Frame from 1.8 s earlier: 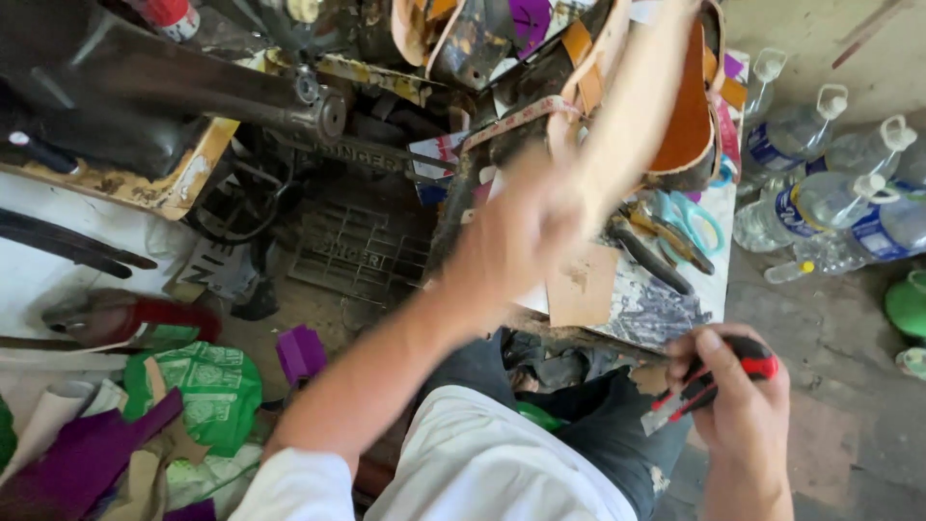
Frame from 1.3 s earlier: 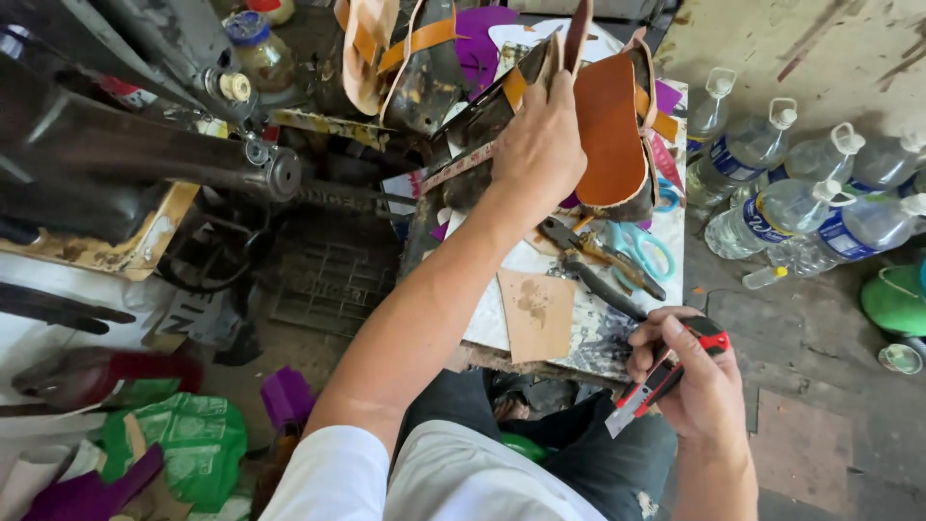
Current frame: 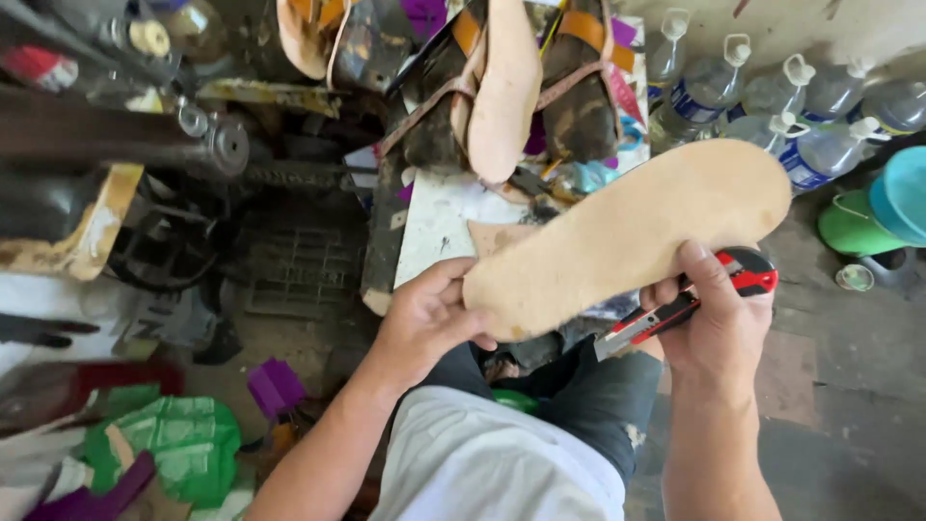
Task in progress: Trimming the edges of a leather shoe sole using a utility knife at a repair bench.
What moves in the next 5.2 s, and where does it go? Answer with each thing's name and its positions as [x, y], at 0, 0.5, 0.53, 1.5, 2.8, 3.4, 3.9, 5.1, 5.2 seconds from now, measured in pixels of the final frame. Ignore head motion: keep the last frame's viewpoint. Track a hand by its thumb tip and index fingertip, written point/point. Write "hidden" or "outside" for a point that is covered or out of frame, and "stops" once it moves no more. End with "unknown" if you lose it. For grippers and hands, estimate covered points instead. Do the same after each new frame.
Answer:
red and black utility knife: [683, 305] [662, 313] [658, 316] [701, 353] [635, 276] [630, 274] [622, 274] [593, 311] [595, 313]
orange and tan leather sole: [629, 234] [587, 261] [581, 266] [501, 319] [515, 286] stops
left hand: [490, 314]/[490, 270] [461, 331]/[471, 311] [461, 333]/[475, 299] [485, 341]/[484, 349] [497, 299]/[519, 288] [498, 299]/[517, 288] [496, 290]/[519, 286] [501, 290]/[520, 276] [502, 290]/[520, 277]
right hand: [691, 243]/[694, 273] [656, 264]/[684, 236] [649, 267]/[673, 242] [784, 309]/[701, 309] [614, 272]/[627, 256] [611, 270]/[622, 253] [590, 264]/[604, 251] [567, 301]/[588, 290] [569, 303]/[589, 293]

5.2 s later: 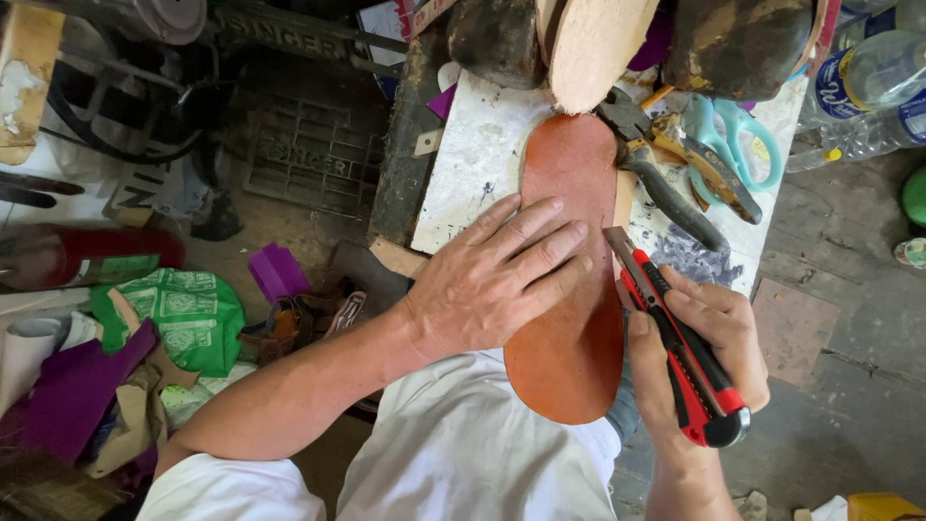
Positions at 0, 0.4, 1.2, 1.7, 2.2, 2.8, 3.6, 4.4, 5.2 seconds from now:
red and black utility knife: [676, 336] [678, 350] [683, 363] [714, 322] [702, 306] [686, 333] [761, 275] [905, 374] [764, 317]
orange and tan leather sole: [567, 269] [567, 269] [568, 269] [566, 269] [568, 268] [566, 270] [567, 270] [570, 307] [635, 278]
left hand: [554, 276]/[580, 259] [554, 278]/[582, 258] [553, 278]/[583, 260] [554, 278]/[582, 261] [558, 278]/[579, 260] [552, 278]/[579, 260] [556, 278]/[581, 260] [564, 292]/[597, 293] [606, 278]/[645, 238]
right hand: [642, 314]/[673, 304] [643, 330]/[673, 316] [648, 346]/[679, 329] [689, 307]/[722, 289] [673, 289]/[701, 274] [649, 310]/[679, 295] [696, 273]/[704, 250] [779, 311]/[766, 330] [666, 311]/[671, 300]

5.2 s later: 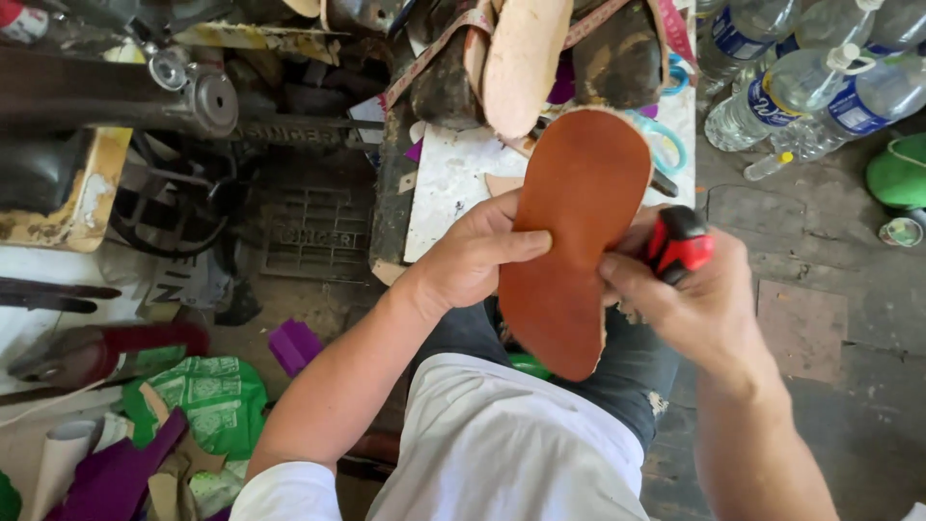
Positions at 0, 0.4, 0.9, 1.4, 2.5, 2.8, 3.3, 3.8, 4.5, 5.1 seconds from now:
red and black utility knife: [674, 249] [795, 301] [767, 308] [742, 297] [674, 231] [721, 244] [589, 318] [626, 326] [673, 252] [660, 244]
orange and tan leather sole: [572, 239] [575, 225] [576, 228] [577, 227] [566, 229] [557, 287] [536, 85] [526, 160] [529, 175] [528, 171]
left hand: [545, 238]/[571, 207] [557, 220]/[578, 184] [556, 222]/[579, 183] [559, 222]/[580, 191] [542, 220]/[561, 185] [549, 271]/[577, 224] [613, 181]/[618, 183] [523, 282]/[540, 256] [506, 275]/[549, 247] [513, 259]/[544, 239]
right hand: [603, 262]/[605, 252] [760, 263]/[754, 298] [768, 294]/[779, 298] [722, 267]/[733, 281] [607, 241]/[611, 230] [642, 244]/[656, 195] [551, 293]/[548, 303] [597, 300]/[579, 303] [659, 244]/[681, 228] [639, 239]/[657, 223]

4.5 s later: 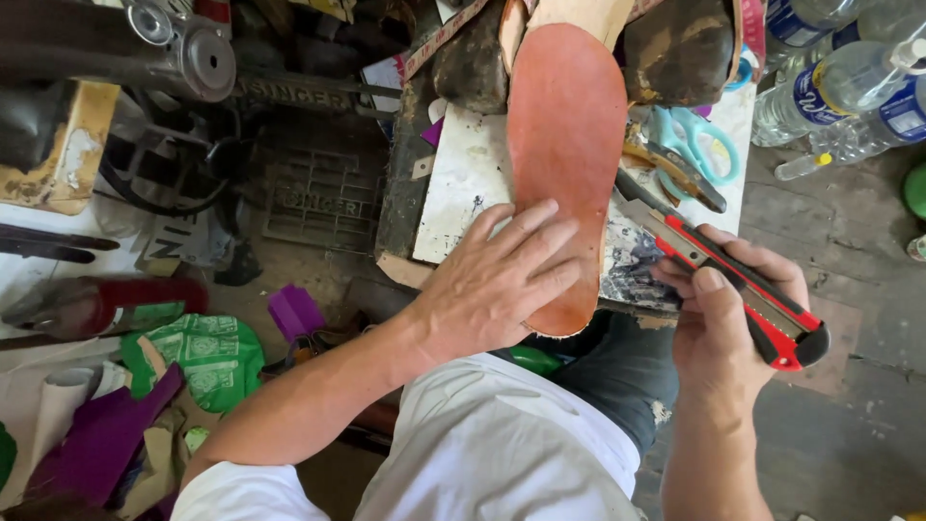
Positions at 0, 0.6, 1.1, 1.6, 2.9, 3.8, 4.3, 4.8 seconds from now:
red and black utility knife: [721, 281] [706, 270] [703, 268] [672, 284] [647, 305] [648, 330] [656, 341] [682, 294]
left hand: [527, 285]/[580, 261] [537, 270]/[574, 251] [538, 269]/[574, 250] [547, 262]/[571, 249] [552, 267]/[581, 241] [552, 268]/[579, 243] [551, 267]/[577, 241] [551, 268]/[570, 249]
right hand: [706, 271]/[732, 253] [682, 262]/[705, 245] [679, 258]/[703, 242] [640, 259]/[664, 245] [621, 285]/[649, 277] [622, 312]/[647, 305] [631, 321]/[657, 315] [660, 280]/[690, 267]

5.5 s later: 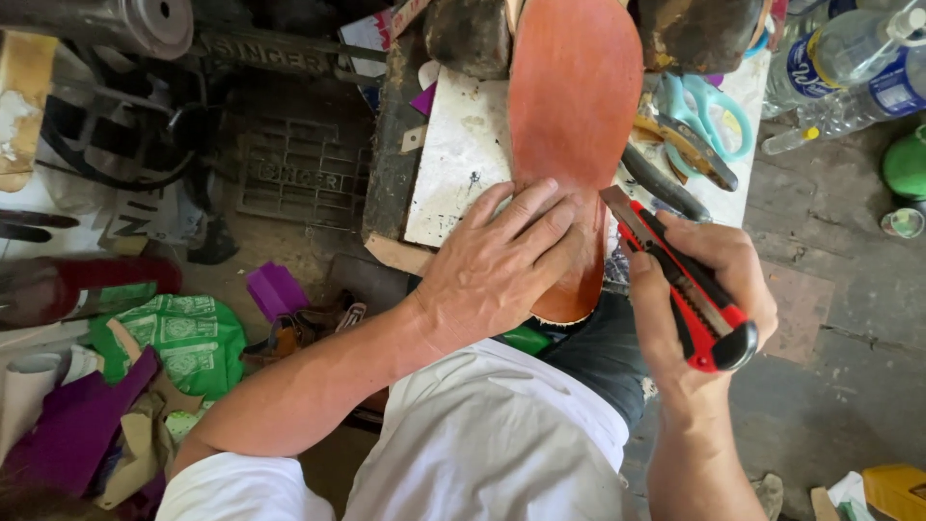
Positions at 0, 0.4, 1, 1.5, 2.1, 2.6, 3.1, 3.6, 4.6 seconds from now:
red and black utility knife: [677, 279] [675, 296] [694, 316] [729, 261] [784, 235] [731, 247] [710, 246] outside outside
orange and tan leather sole: [570, 152] [571, 152] [570, 156] [573, 161] [589, 170] [619, 148] [630, 172] [640, 158] [631, 151]
left hand: [552, 253]/[581, 228] [551, 252]/[582, 228] [553, 250]/[580, 227] [558, 253]/[582, 233] [553, 261]/[597, 244] [543, 214]/[554, 158] [579, 208]/[612, 183] [593, 218]/[612, 180] [599, 211]/[621, 173]
right hand: [648, 255]/[670, 242] [645, 272]/[672, 261] [655, 289]/[679, 276] [688, 251]/[688, 228] [709, 230]/[719, 210] [663, 238]/[671, 216] [650, 258]/[687, 274] outside outside

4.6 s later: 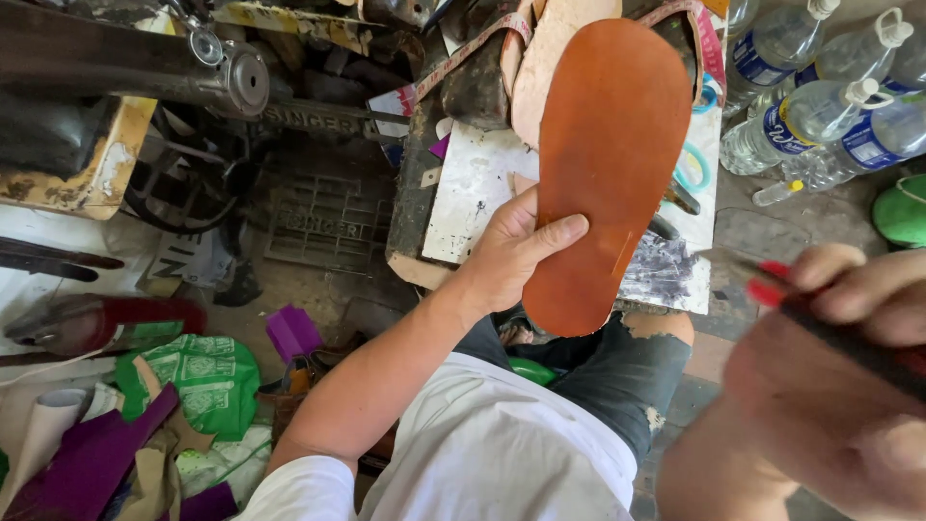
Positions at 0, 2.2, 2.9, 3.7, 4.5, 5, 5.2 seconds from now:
red and black utility knife: [825, 321] [588, 180] [542, 148] stops
orange and tan leather sole: [600, 177] [403, 181] [464, 142] [672, 184] [821, 62] [720, 221] outside
orange and tan leather sole: [547, 55] [547, 55] [547, 55] [566, 32] [633, 158] [735, 141] [899, 169]
left hand: [578, 223]/[595, 195] [434, 225]/[423, 185] [497, 217]/[486, 179] outside [616, 97]/[618, 92] [667, 164]/[666, 135] [892, 109]/[912, 59]
right hand: [878, 415]/[866, 357] [557, 222]/[585, 157] [507, 203]/[514, 198] [690, 234]/[684, 233] [664, 193]/[660, 218] [664, 240]/[788, 164] [838, 189]/outside

